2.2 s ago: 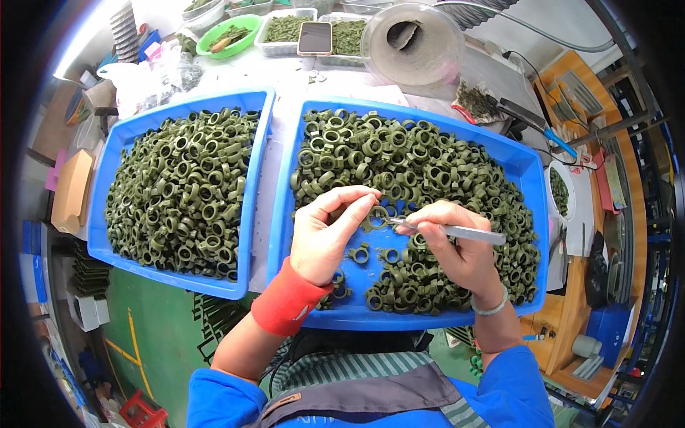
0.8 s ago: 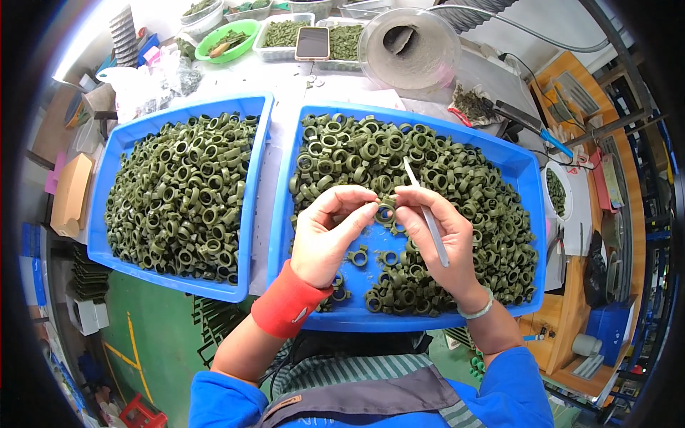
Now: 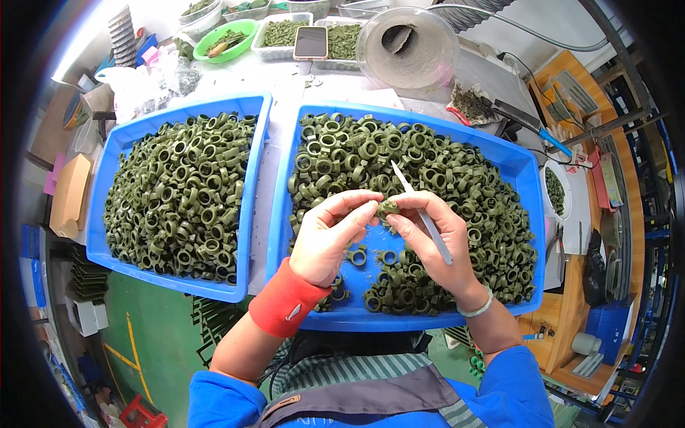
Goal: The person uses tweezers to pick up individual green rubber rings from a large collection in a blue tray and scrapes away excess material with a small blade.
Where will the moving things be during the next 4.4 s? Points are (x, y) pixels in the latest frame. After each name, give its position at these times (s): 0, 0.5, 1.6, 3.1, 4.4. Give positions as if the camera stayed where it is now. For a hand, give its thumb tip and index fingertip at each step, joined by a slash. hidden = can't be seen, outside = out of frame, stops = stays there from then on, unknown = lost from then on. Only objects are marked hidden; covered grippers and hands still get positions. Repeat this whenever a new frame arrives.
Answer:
metal scalpel: (422, 212) (421, 212) (423, 214) (427, 216) (380, 232)
green rubber ring: (387, 210) (389, 211) (389, 218) (392, 218) (348, 196)
left hand: (369, 209)/(375, 195) (372, 213)/(376, 201) (375, 218)/(377, 204) (377, 222)/(382, 210) (331, 179)/(350, 186)
right hand: (394, 223)/(395, 205) (395, 223)/(396, 207) (401, 223)/(395, 207) (405, 226)/(397, 211) (365, 261)/(367, 249)

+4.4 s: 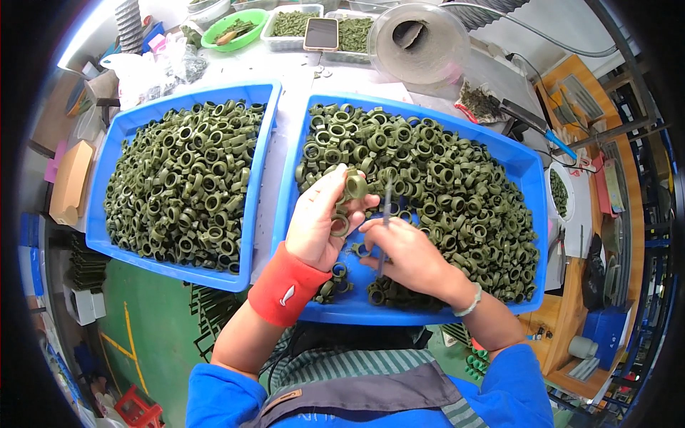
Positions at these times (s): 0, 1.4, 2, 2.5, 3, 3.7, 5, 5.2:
metal scalpel: (385, 225) (466, 201) (454, 218) (442, 229) (420, 201) stops
green rubber ring: (362, 250) (388, 213) (379, 201) (380, 192) (386, 196) (391, 205) stops
left hand: (339, 169)/(358, 177) (376, 193)/(400, 204) (364, 182)/(390, 193) (361, 183)/(381, 177) (364, 190)/(384, 188) (375, 199)/(387, 183) (377, 208)/(387, 192) (373, 202)/(386, 189)
right hand: (369, 254)/(372, 242) (459, 199)/(446, 196) (439, 216)/(436, 212) (432, 228)/(421, 198) (390, 220)/(400, 200) (405, 215)/(406, 198) (398, 228)/(398, 204) (395, 225)/(398, 199)

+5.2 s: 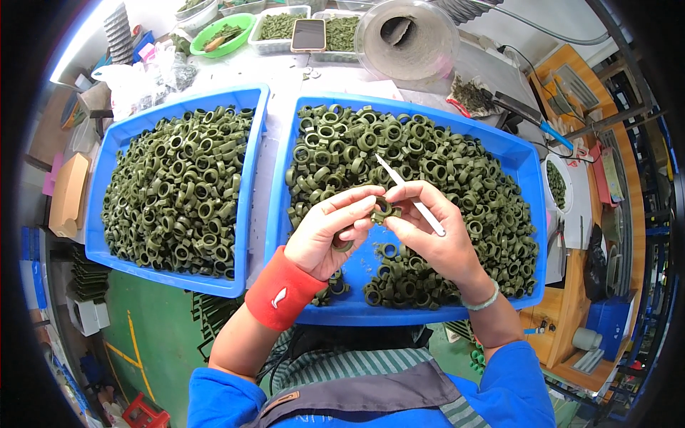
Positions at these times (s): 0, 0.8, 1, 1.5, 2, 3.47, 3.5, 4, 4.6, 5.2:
green rubber ring: (383, 209) (379, 204) (378, 205) (393, 215) (396, 219) (393, 216) (393, 216) (390, 212) stops
left hand: (365, 202)/(378, 188) (358, 191)/(375, 183) (358, 191)/(375, 183) (381, 218)/(386, 206) (383, 224)/(387, 214) (376, 213)/(375, 199) (376, 212)/(375, 199) (379, 218)/(383, 201) (378, 218)/(385, 199) (371, 213)/(382, 195)
right hand: (388, 224)/(390, 198) (388, 222)/(390, 201) (392, 218)/(392, 201) (406, 216)/(403, 205) (410, 219)/(402, 206) (410, 217)/(404, 208) (410, 217)/(404, 209) (404, 222)/(403, 208) stops

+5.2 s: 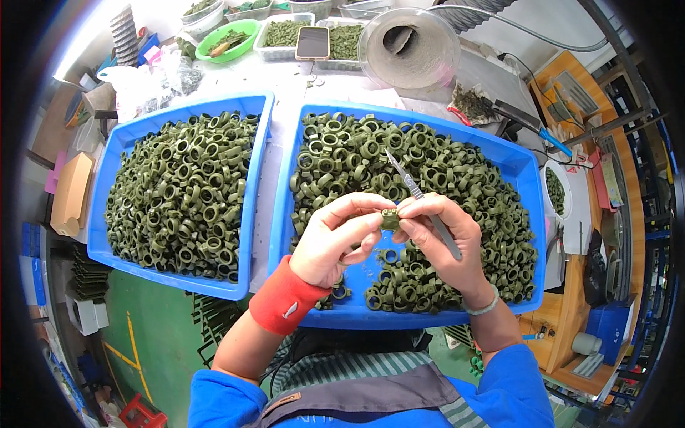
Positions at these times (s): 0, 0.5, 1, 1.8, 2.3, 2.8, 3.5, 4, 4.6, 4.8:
metal scalpel: (424, 204) (425, 207) (428, 207) (432, 211) (430, 211) (440, 221) (455, 238) (451, 244) (451, 236) (452, 236)
green rubber ring: (390, 219) (391, 211) (391, 213) (403, 235) (402, 244) (377, 222) (360, 234) (359, 235) (364, 239) (362, 239)
left hand: (374, 219)/(385, 202) (387, 225)/(393, 199) (378, 218)/(391, 198) (389, 243)/(404, 225) (385, 248)/(400, 233) (361, 211)/(377, 204) (349, 215)/(373, 213) (348, 217)/(370, 211) (351, 224)/(369, 219) (350, 223)/(367, 220)
right hand: (406, 227)/(404, 215) (401, 228)/(407, 216) (400, 230)/(408, 218) (415, 234)/(426, 223) (420, 251)/(427, 229) (458, 204)/(430, 180) (439, 237)/(422, 227) (421, 243)/(408, 239) (431, 236)/(414, 230) (429, 238)/(413, 232)

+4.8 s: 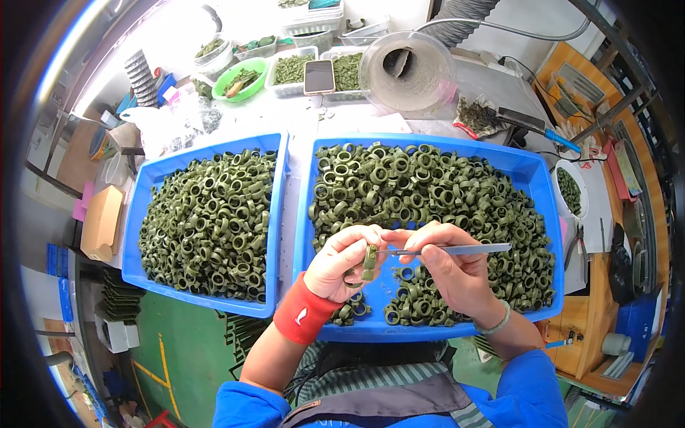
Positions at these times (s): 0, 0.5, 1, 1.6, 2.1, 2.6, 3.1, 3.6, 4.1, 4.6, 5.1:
metal scalpel: (447, 250) (443, 254) (430, 263) (436, 260) (449, 250) (444, 254) (441, 248) (441, 239) (430, 254) (439, 245) (442, 240)
green rubber ring: (370, 259) (368, 257) (382, 263) (382, 243) (383, 250) (382, 250) (382, 251) (381, 242) (392, 232) stops
left hand: (359, 246)/(373, 241) (356, 244)/(371, 243) (376, 241)/(381, 244) (370, 222)/(395, 233) (373, 222)/(397, 243) (371, 223)/(395, 244) (371, 219)/(394, 252) (371, 217)/(396, 237) (375, 226)/(396, 224) (381, 229)/(392, 221) (383, 233)/(394, 219)
right hand: (427, 254)/(411, 249) (423, 260)/(407, 252) (395, 269)/(391, 243) (408, 240)/(400, 214) (416, 259)/(406, 248) (407, 262)/(401, 254) (407, 257)/(401, 249) (419, 238)/(404, 224) (398, 247)/(405, 230) (403, 242)/(407, 223) (408, 243)/(408, 223)

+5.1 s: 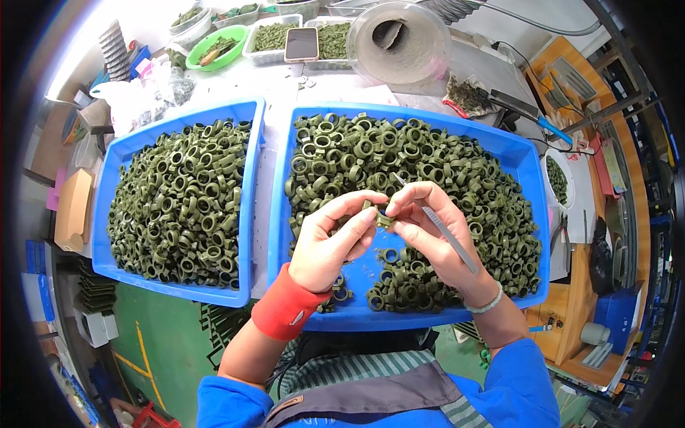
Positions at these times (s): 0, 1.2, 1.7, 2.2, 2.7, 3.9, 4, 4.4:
metal scalpel: (437, 223) (442, 223) (468, 198) (420, 226) (437, 216) (433, 218) (432, 217) (465, 197)
left hand: (371, 213)/(382, 197) (380, 226)/(384, 201) (362, 210)/(373, 195) (366, 213)/(368, 213) (373, 215)/(383, 207) (372, 218)/(375, 199) (372, 218)/(376, 200) (373, 217)/(380, 205)
right hand: (398, 225)/(399, 202) (415, 196)/(398, 191) (450, 175)/(431, 165) (426, 207)/(422, 203) (405, 211)/(405, 202) (405, 216)/(422, 207) (403, 214)/(417, 206) (455, 184)/(436, 180)

